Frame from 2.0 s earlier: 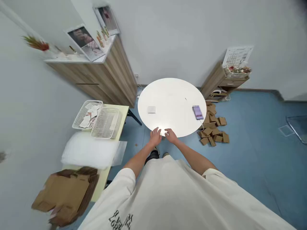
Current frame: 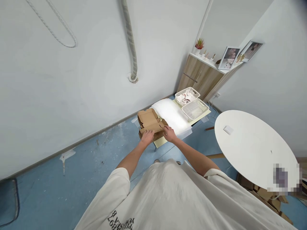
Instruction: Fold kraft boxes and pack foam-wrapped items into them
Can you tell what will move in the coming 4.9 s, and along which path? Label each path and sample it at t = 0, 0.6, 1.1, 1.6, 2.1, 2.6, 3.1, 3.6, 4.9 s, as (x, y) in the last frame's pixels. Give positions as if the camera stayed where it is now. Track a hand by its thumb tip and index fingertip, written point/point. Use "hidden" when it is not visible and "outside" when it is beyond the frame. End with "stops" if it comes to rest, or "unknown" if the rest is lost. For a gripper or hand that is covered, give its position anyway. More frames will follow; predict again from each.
brown kraft mailer box: (151, 122) (153, 120) (179, 111) (248, 117) outside outside (281, 137) (272, 140) (274, 138)
left hand: (152, 135)/(154, 134) (154, 130)/(159, 124) (173, 118)/(180, 113) (236, 121)/(241, 116) (284, 142)/(292, 140) (283, 138)/(292, 139) (255, 142)/(258, 145) (243, 146)/(248, 146) (246, 146)/(250, 145)
right hand: (164, 133)/(161, 128) (163, 125)/(160, 124) (181, 111)/(178, 107) (239, 119)/(236, 113) (288, 146)/(284, 141) (292, 146)/(290, 142) (262, 151)/(257, 149) (254, 155)/(251, 151) (270, 148)/(264, 148)

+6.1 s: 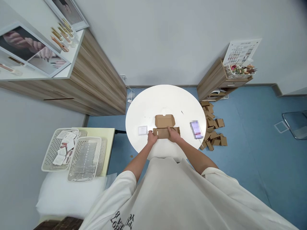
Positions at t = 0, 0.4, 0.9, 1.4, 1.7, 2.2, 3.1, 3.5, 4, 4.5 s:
right hand: (169, 138)/(168, 126) (169, 138)/(168, 127) (169, 139)/(168, 126) (169, 139)/(168, 127) (169, 139)/(169, 127) (178, 137)/(177, 130) (171, 137)/(172, 134) (166, 139)/(171, 135) (171, 140)/(169, 130) (171, 139)/(169, 128)

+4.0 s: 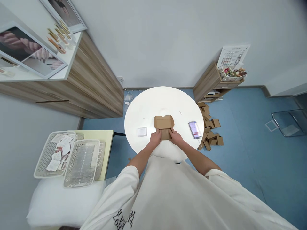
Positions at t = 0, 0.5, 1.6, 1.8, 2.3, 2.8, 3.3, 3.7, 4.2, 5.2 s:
small white foam-wrapped item: (142, 132) (142, 131) (165, 133) (166, 134) (165, 133) (165, 134) (165, 134) hidden hidden hidden
left hand: (161, 140)/(162, 131) (142, 132)/(138, 130) (164, 135)/(162, 132) (164, 136)/(163, 131) (165, 140)/(168, 138) (155, 121)/(155, 123) (152, 119)/(157, 123) (157, 127)/(158, 128) (157, 140)/(158, 134) (155, 131)/(156, 127)
right hand: (171, 140)/(169, 130) (171, 139)/(168, 129) (171, 139)/(168, 127) (171, 139)/(168, 127) (171, 138)/(170, 130) (175, 121)/(174, 121) (179, 120)/(173, 122) (174, 125)/(171, 125) (173, 138)/(171, 133) (173, 131)/(171, 126)

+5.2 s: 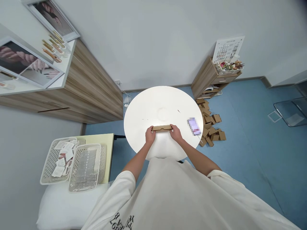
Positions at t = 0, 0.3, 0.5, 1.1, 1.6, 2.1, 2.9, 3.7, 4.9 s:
brown kraft mailer box: (162, 128) (162, 126) (162, 126) (162, 126) (162, 127) (162, 133) (173, 133) (222, 125) hidden
left hand: (154, 130)/(154, 126) (154, 127)/(154, 124) (154, 128)/(154, 124) (155, 135)/(154, 125) (155, 131)/(150, 123) (155, 142)/(152, 134) (166, 142)/(165, 131) (215, 133)/(213, 123) (192, 135)/(187, 125)
right hand: (171, 130)/(169, 125) (171, 127)/(170, 122) (171, 127)/(169, 122) (169, 132)/(170, 123) (170, 126)/(171, 121) (170, 138)/(171, 134) (180, 140)/(181, 135) (230, 131)/(229, 127) (210, 133)/(206, 128)

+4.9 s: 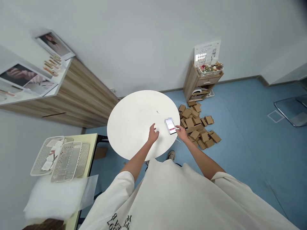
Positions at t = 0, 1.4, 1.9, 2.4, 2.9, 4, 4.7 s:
small clear plastic case: hidden hidden (70, 175) (75, 171) (71, 169) (137, 140) (142, 138)
left hand: (158, 132)/(155, 124) (90, 169)/(90, 163) (58, 186)/(62, 176) (57, 184)/(62, 173) (54, 182)/(54, 171) (130, 145)/(132, 139) (135, 139)/(138, 132)
right hand: (177, 130)/(175, 126) (101, 155)/(99, 153) (76, 164)/(74, 163) (67, 171)/(68, 169) (63, 169)/(67, 167) (138, 141)/(139, 139) (141, 143)/(143, 141)

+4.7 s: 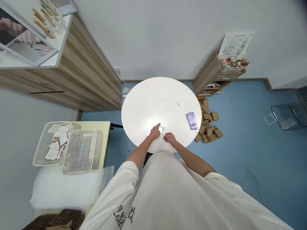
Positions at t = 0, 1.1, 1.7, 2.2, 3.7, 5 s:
small clear plastic case: (162, 130) (147, 126) stops
thin white foam sheet: (74, 187) (74, 187) (74, 187) (74, 187) (81, 180) (72, 189)
left hand: (158, 132)/(160, 124) (146, 133)/(144, 126) (137, 137)/(137, 131) (136, 146)/(136, 140) (91, 203)/(92, 192) (88, 216)/(88, 204)
right hand: (165, 136)/(166, 135) (148, 131)/(149, 126) (148, 135)/(149, 130) (148, 141)/(146, 138) (98, 191)/(97, 186) (77, 197)/(76, 189)

